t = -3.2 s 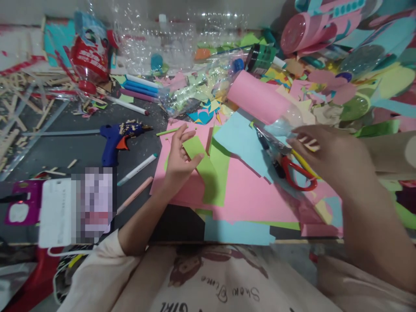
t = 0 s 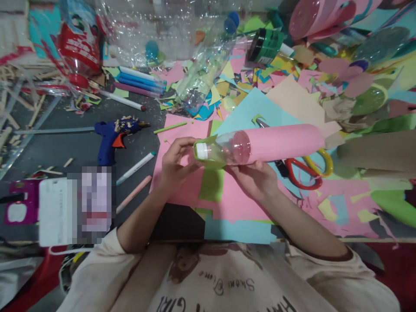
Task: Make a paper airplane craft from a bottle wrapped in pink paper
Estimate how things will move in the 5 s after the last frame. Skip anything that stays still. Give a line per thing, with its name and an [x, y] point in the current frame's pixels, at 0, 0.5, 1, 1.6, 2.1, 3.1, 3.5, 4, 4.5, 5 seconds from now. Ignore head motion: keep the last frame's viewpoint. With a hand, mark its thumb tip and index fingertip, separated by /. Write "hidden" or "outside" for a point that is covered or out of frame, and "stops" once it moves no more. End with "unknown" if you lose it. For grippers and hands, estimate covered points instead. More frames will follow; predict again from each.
bottle wrapped in pink paper: [268, 145] [261, 158] [260, 159] [260, 158] [259, 162] stops
green paper strip: [205, 150] [205, 158] [204, 159] [207, 158] [209, 161] [208, 160] stops
left hand: [202, 168]/[198, 141] [207, 173]/[207, 146] [208, 172]/[209, 148] [209, 172]/[209, 148] [210, 176]/[212, 153] [210, 173]/[210, 150] [208, 172]/[209, 148] [211, 172]/[207, 148] [214, 173]/[210, 149] [214, 178]/[212, 150]
right hand: [252, 161]/[244, 150] [242, 174]/[239, 157] [240, 189]/[229, 176] [217, 173]/[219, 146] [223, 176]/[223, 162] [221, 173]/[218, 151] [219, 173]/[214, 150] [217, 173]/[214, 148] [213, 174]/[212, 149] [221, 171]/[215, 153]

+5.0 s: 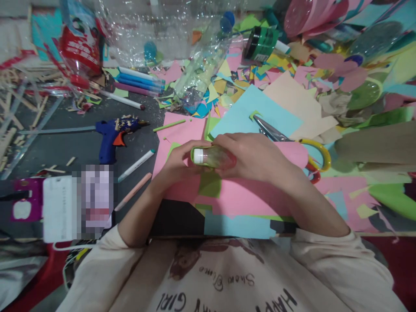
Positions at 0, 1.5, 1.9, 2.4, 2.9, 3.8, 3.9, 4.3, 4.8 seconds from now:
left hand: [212, 173]/[210, 147] [195, 147]/[194, 151] [195, 145]/[196, 149] [197, 145]/[192, 148] [196, 142]/[192, 145] [198, 153]/[198, 156] [197, 152]/[198, 156] [196, 151]/[197, 157] [202, 154]/[196, 156]
right hand: [219, 167]/[213, 150] [217, 170]/[216, 154] [220, 168]/[217, 151] [220, 165]/[219, 149] [219, 164]/[220, 148] [215, 158]/[220, 144] [215, 157]/[220, 143] stops

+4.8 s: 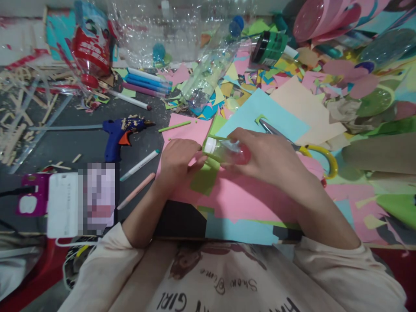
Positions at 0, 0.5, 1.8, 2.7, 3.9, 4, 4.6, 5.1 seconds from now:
left hand: [207, 156]/[201, 157] [206, 157]/[200, 158] [207, 154]/[200, 160] [205, 155]/[199, 164] [206, 154]/[212, 129] stops

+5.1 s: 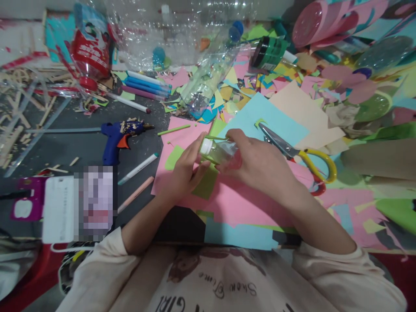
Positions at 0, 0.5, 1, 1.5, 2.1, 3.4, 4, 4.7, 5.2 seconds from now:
bottle wrapped in pink paper: [259, 164] [259, 163] [258, 163] [258, 165] [258, 165] [269, 157] [272, 158] [265, 162] [257, 170]
green paper strip: [209, 152] [210, 152] [210, 152] [210, 149] [209, 152] [209, 150] [210, 154] [209, 156] [205, 163]
left hand: [210, 164]/[209, 132] [213, 166]/[207, 131] [213, 164]/[209, 131] [210, 161]/[208, 133] [195, 150]/[207, 139] [205, 155]/[200, 145] [207, 153]/[206, 145] [205, 157]/[197, 146] [183, 144]/[202, 146]
right hand: [223, 163]/[225, 142] [222, 162]/[226, 146] [224, 161]/[224, 145] [219, 163]/[221, 143] [222, 164]/[224, 151] [223, 158]/[222, 159] [223, 160]/[223, 156] [218, 165]/[221, 156] [216, 174]/[215, 164]

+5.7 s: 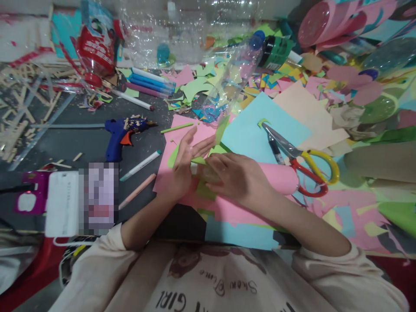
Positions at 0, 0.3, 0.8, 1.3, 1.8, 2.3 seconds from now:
bottle wrapped in pink paper: [254, 177] [253, 177] [256, 178] [282, 163] [316, 133] [321, 132]
green paper strip: [200, 161] [201, 161] [202, 161] [213, 159] [211, 147] [218, 150]
black marker: [275, 149] [275, 149] [275, 149] [275, 149] [275, 149] [282, 162]
left hand: [192, 144]/[198, 129] [202, 148]/[192, 121] [201, 150]/[204, 131] [206, 155]/[210, 148] [204, 157]/[211, 145] [222, 169]/[218, 149]
right hand: [210, 179]/[209, 173] [209, 178]/[207, 171] [212, 179]/[210, 172] [230, 164]/[231, 157] [274, 122]/[275, 100] [274, 145]/[272, 135]

